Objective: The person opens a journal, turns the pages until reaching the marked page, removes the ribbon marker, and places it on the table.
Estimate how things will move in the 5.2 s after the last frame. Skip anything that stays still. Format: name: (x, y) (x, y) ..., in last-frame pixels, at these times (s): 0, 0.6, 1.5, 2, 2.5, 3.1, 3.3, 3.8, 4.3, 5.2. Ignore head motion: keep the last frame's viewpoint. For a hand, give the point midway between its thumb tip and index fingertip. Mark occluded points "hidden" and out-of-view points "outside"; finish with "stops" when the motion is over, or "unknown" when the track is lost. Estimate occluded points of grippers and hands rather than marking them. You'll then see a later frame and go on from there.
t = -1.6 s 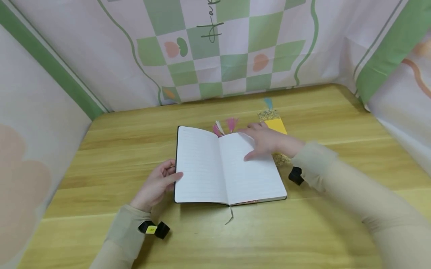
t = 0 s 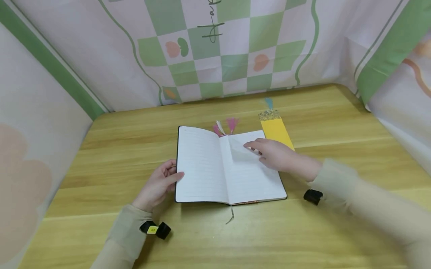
right hand: (262, 152) (257, 143) (226, 179) (224, 183) (223, 184) (233, 165) (242, 150) (256, 144) (257, 143) (261, 148)

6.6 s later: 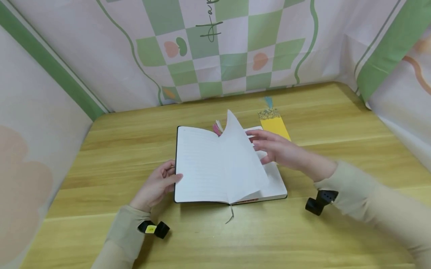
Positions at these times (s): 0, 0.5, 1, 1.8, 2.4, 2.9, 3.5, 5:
right hand: (256, 139) (231, 168) (224, 185) (236, 164) (252, 148) (253, 145) (255, 150) (224, 175)

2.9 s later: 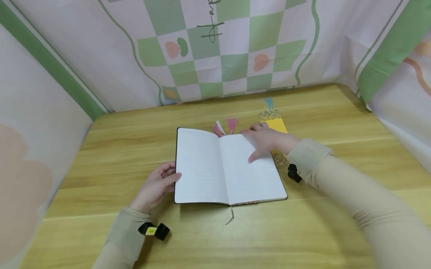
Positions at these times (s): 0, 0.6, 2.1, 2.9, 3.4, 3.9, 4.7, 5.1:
right hand: (253, 146) (256, 150) (224, 176) (217, 189) (229, 165) (253, 142) (256, 143) (258, 144)

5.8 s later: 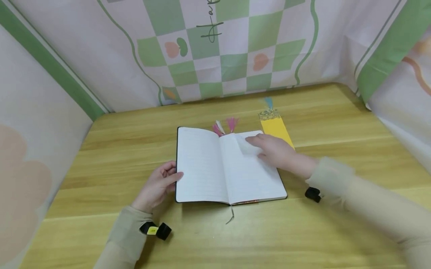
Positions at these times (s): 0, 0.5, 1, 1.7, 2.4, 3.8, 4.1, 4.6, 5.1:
right hand: (262, 147) (270, 146) (261, 134) (229, 156) (216, 178) (250, 147) (254, 146) (256, 145) (258, 149)

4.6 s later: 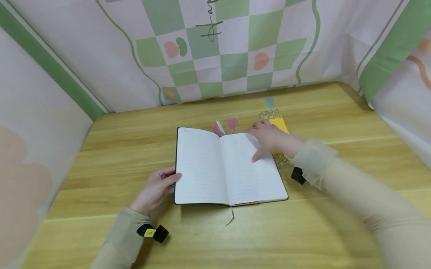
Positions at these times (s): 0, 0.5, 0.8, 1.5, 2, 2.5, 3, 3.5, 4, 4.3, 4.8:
right hand: (257, 146) (258, 149) (264, 146) (266, 139) (239, 153) (224, 177) (219, 185) (221, 181) (242, 146) (250, 136) (252, 135)

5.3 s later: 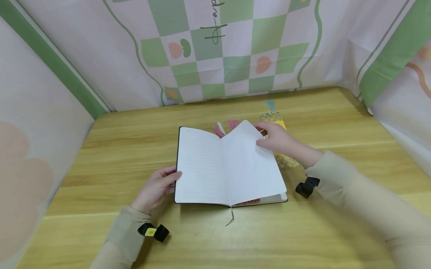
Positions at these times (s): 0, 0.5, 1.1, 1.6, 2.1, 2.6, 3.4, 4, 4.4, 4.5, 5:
red bookmark with pink tassel: (249, 202) (249, 202) (249, 202) (249, 202) (249, 202) (239, 167) (254, 150) (307, 123) (306, 134) stops
right hand: (262, 135) (255, 135) (223, 178) (218, 186) (257, 139) (257, 147) (270, 134) (324, 110) (320, 122) (318, 124) (316, 126)

